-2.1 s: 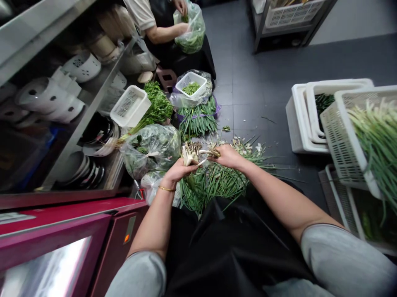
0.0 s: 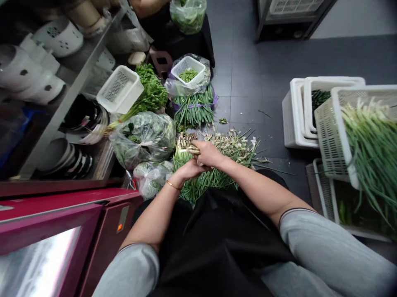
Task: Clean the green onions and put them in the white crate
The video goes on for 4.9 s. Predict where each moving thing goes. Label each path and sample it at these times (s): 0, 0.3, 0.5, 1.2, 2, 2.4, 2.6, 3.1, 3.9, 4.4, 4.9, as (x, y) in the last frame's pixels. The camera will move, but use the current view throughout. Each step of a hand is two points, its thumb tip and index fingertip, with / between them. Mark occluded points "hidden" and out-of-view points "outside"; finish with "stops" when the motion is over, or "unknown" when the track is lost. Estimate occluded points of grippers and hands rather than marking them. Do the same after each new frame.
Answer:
bunch of peeled green onions: (191, 180) (183, 160) (191, 163) (192, 162) (181, 160) (175, 163) (180, 161) (177, 160) (188, 157) (182, 157) (180, 160)
bunch of unpeeled green onions: (200, 155) (218, 145) (209, 147) (214, 147) (215, 153) (250, 145) (255, 141) (236, 149) (240, 151) (234, 148) (218, 144)
left hand: (213, 168)/(208, 169) (199, 149)/(198, 149) (207, 155)/(205, 149) (208, 152)/(205, 149) (187, 143)/(183, 144) (176, 144)/(171, 145) (187, 143)/(186, 142) (189, 145)/(184, 150) (202, 153)/(195, 157) (195, 146)/(192, 139) (190, 148)/(194, 145)
right hand: (194, 141)/(195, 140) (206, 124)/(203, 126) (198, 133)/(194, 130) (202, 131)/(207, 137) (202, 156)/(210, 155) (241, 151)/(246, 149) (244, 148)/(248, 146) (225, 159)/(232, 154) (230, 161)/(238, 157) (224, 154)/(231, 152) (200, 140)/(201, 137)

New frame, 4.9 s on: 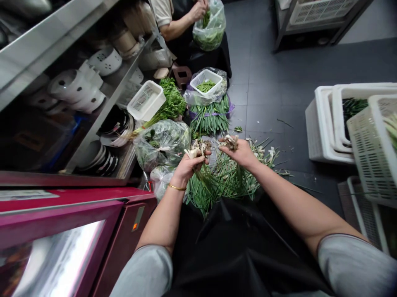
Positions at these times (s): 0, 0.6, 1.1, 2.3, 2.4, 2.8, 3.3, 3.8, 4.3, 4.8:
bunch of peeled green onions: (195, 167) (200, 170) (199, 173) (194, 169) (196, 169) (197, 171) (198, 173) (197, 176) (201, 174) (200, 174)
bunch of unpeeled green onions: (234, 154) (217, 158) (229, 151) (236, 154) (216, 160) (225, 162) (228, 161) (235, 166) (234, 166) (245, 168)
left hand: (206, 157)/(209, 154) (213, 164)/(210, 160) (212, 167)/(211, 152) (204, 151)/(199, 153) (204, 149)/(200, 153) (211, 157)/(207, 155) (213, 161)/(211, 162) (210, 170)/(204, 169) (217, 165)/(214, 166) (214, 166)/(212, 168)
right hand: (216, 149)/(217, 146) (211, 158)/(213, 159) (217, 154)/(217, 143) (216, 147)/(216, 148) (208, 161)/(210, 158) (209, 154)/(212, 156) (213, 154)/(221, 158) (230, 146)/(230, 151) (225, 158)/(224, 163) (246, 152)/(243, 160)

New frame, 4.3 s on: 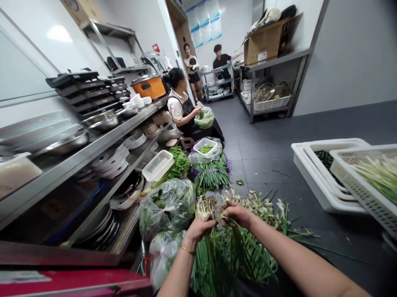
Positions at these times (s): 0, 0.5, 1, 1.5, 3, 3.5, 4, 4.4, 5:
bunch of unpeeled green onions: (233, 223) (241, 223) (225, 226) (231, 215) (220, 213) (236, 203) (227, 209) (246, 199) (241, 193)
right hand: (224, 215)/(223, 219) (237, 207)/(237, 215) (219, 222)/(220, 215) (226, 215)/(231, 217) (212, 198)/(212, 195) (221, 191)/(223, 190) (215, 204)/(220, 208) (238, 181)/(237, 183) (228, 192)/(231, 192)

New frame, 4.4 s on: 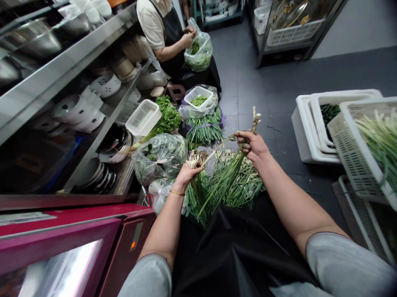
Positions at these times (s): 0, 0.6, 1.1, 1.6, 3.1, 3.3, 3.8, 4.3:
bunch of peeled green onions: (194, 182) (193, 182) (197, 184) (192, 184) (198, 196) (197, 200) stops
bunch of unpeeled green onions: (242, 153) (236, 147) (223, 164) (227, 152) (218, 175) (220, 180) (216, 180) (228, 180)
left hand: (205, 168)/(203, 165) (202, 170)/(200, 167) (214, 173)/(212, 176) (198, 166)/(195, 172) (210, 170)/(205, 161) (208, 176)/(205, 167) (205, 179)/(204, 164) (204, 186)/(205, 173)
right hand: (237, 134)/(234, 136) (224, 146)/(226, 146) (212, 165)/(222, 169) (217, 154)/(219, 148) (206, 175)/(207, 170) (211, 179)/(212, 176) (205, 182)/(205, 175) (211, 170)/(213, 172)

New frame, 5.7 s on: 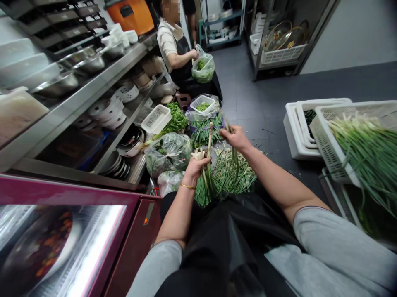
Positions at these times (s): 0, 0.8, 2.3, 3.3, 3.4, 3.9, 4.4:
bunch of peeled green onions: (203, 173) (204, 177) (200, 173) (195, 169) (194, 171) (203, 173) (203, 180)
bunch of unpeeled green onions: (233, 144) (220, 147) (219, 160) (221, 148) (218, 149) (212, 160) hidden
left hand: (212, 158)/(208, 158) (215, 165)/(212, 163) (208, 156)/(206, 154) (196, 151)/(198, 155) (198, 152)/(200, 154) (212, 158)/(209, 156) (215, 174)/(209, 174)
right hand: (220, 129)/(222, 134) (207, 146)/(212, 147) (203, 154)/(211, 155) (213, 127)/(208, 137) (214, 129)/(207, 140) (207, 154)/(208, 152) (219, 139)/(223, 139)

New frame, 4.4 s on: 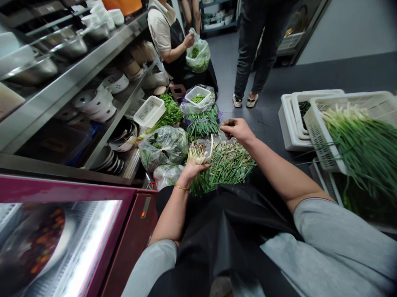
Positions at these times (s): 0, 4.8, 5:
bunch of peeled green onions: (200, 172) (176, 165) (174, 163)
left hand: (212, 165)/(206, 166) (166, 143)/(167, 140) (166, 143)/(167, 139)
right hand: (216, 130)/(219, 130) (275, 123)/(273, 128) (259, 122)/(259, 125)

